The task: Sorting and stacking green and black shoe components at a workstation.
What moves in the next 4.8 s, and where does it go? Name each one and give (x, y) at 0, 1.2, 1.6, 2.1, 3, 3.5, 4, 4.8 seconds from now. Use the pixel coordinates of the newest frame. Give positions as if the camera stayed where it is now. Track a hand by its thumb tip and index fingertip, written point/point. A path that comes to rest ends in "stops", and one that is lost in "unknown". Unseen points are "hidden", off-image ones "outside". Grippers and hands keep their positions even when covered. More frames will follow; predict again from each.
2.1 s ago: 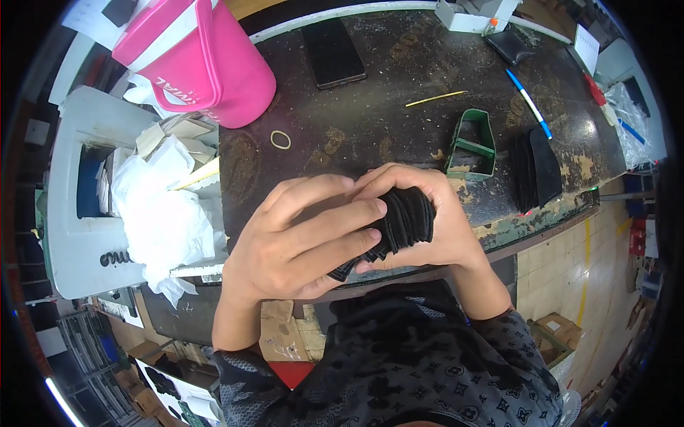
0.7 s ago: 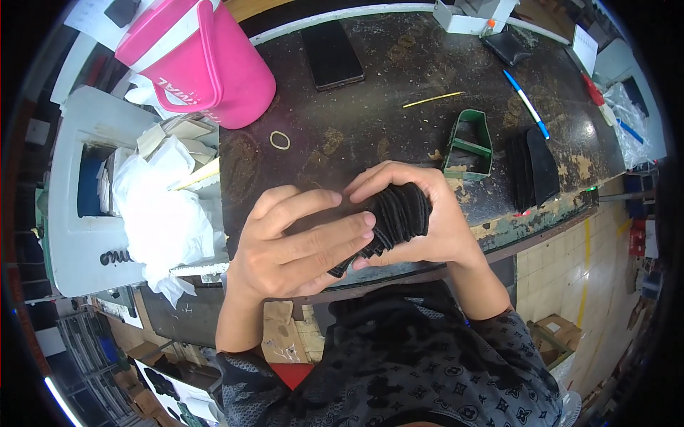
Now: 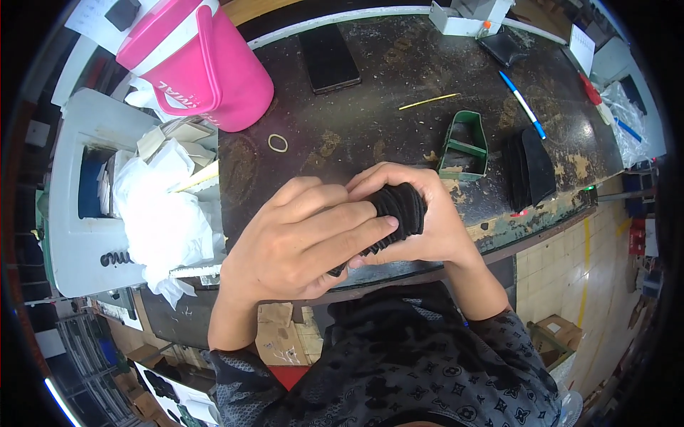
stack of black fabric pieces: (385, 221) (382, 209) (385, 178) (379, 204) (384, 217) (380, 217) (381, 218) (394, 214)
left hand: (357, 254)/(383, 225) (352, 256)/(365, 220) (369, 225)/(389, 195) (354, 244)/(370, 214) (353, 251)/(381, 216) (351, 248)/(370, 220) (354, 248)/(366, 230) (358, 261)/(385, 222)
right hand: (359, 259)/(357, 200) (355, 247)/(358, 183) (377, 185)/(363, 143) (358, 228)/(362, 168) (360, 255)/(356, 198) (361, 255)/(360, 197) (357, 260)/(358, 199) (372, 269)/(370, 192)

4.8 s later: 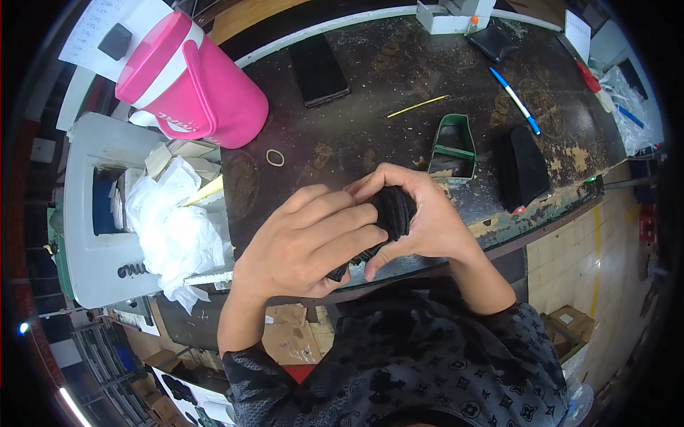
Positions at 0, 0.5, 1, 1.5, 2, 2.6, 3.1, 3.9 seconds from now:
stack of black fabric pieces: (383, 222) (374, 231) (365, 229) (361, 224) (360, 223) (366, 228) (373, 225) (365, 227)
left hand: (351, 267)/(373, 230) (364, 262)/(382, 214) (367, 252)/(377, 200) (362, 254)/(368, 200) (361, 247)/(371, 203) (359, 247)/(374, 208) (356, 239)/(368, 199) (352, 252)/(376, 210)
right hand: (364, 274)/(361, 202) (359, 265)/(359, 201) (355, 259)/(361, 196) (355, 254)/(363, 196) (359, 256)/(352, 188) (367, 255)/(363, 189) (372, 253)/(351, 184) (356, 264)/(367, 151)

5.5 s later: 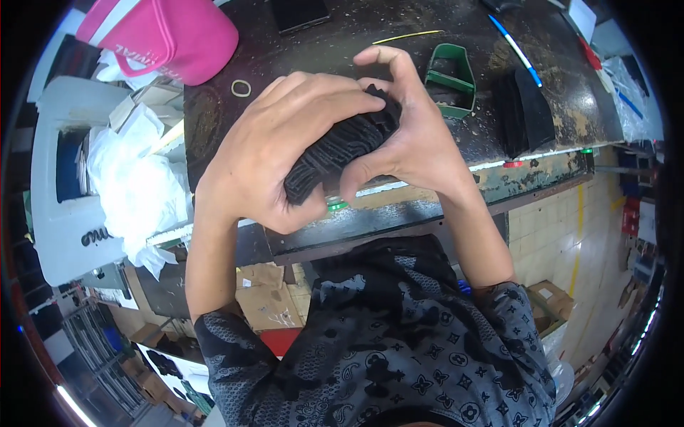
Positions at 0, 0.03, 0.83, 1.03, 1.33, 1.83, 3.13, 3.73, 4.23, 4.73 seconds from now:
stack of black fabric pieces: (342, 144) (340, 145) (340, 146) (343, 143) (336, 136) (324, 137) (333, 158) (311, 168) (294, 166) (257, 160)
left hand: (322, 191)/(364, 101) (322, 192)/(364, 101) (314, 195)/(352, 114) (312, 192)/(351, 115) (310, 186)/(339, 108) (310, 181)/(323, 110) (307, 197)/(351, 131) (299, 210)/(293, 153) (286, 192)/(259, 167) (261, 191)/(222, 153)
right hand: (327, 193)/(358, 62) (327, 191)/(358, 62) (394, 142)/(390, 79) (396, 126)/(394, 75) (372, 111)/(374, 68) (356, 112)/(359, 73) (371, 129)/(368, 71) (336, 159)/(340, 129) (325, 191)/(305, 144) (304, 172)/(240, 111)

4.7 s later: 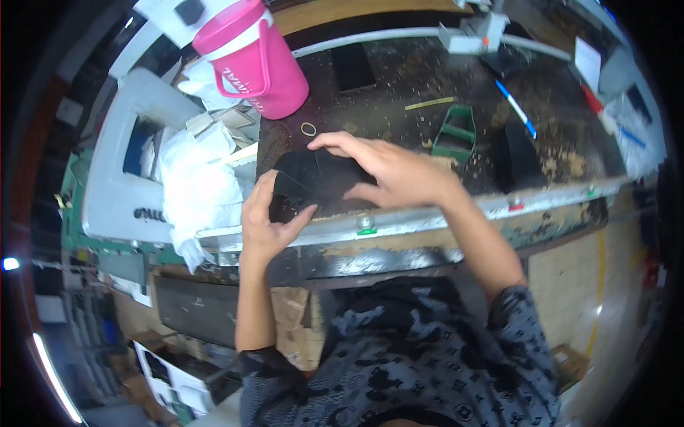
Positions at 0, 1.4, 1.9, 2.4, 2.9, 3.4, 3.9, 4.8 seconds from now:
stack of black fabric pieces: (315, 181) (321, 188) (328, 189) (313, 183) (324, 179) (306, 180) stops
left hand: (311, 210)/(289, 173) (312, 215)/(290, 169) (308, 176)/(304, 160) (296, 194)/(283, 172) (312, 208)/(304, 173) (269, 180)/(281, 156) (320, 213)/(273, 142) (253, 199)/(256, 147)
right hand: (347, 195)/(313, 142) (343, 170)/(331, 167) (349, 225)/(343, 175) (327, 214)/(318, 157) (333, 205)/(320, 140) (326, 146)/(316, 121) (346, 194)/(300, 104) (352, 100)/(310, 101)

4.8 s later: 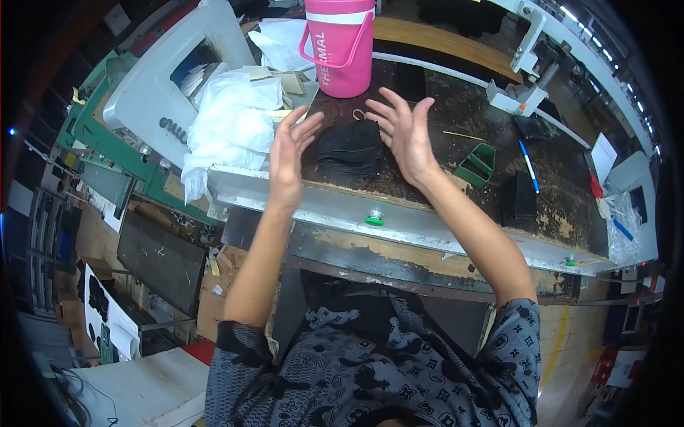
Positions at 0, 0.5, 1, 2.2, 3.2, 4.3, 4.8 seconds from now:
green metal cutting die: (476, 165) (476, 165) (476, 165) (412, 381) outside outside outside
left hand: (304, 140)/(314, 104) (339, 169)/(335, 114) (460, 190)/(461, 166) (385, 343)/(377, 346) outside outside outside
right hand: (418, 100)/(373, 90) (377, 120)/(380, 83) (389, 265)/(394, 262) (368, 359)/(432, 385) outside (283, 349)/(284, 345) (274, 424)/(272, 418)

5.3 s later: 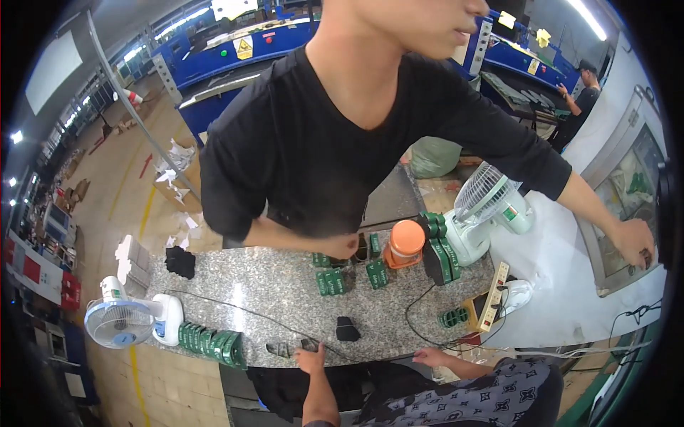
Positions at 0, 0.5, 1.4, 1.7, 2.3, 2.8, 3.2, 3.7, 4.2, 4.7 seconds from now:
green metal cutting die: (309, 346) (297, 415) hidden hidden outside hidden hidden hidden outside (443, 408)
left hand: (322, 345)/(296, 350) (279, 396)/(294, 385) unknown

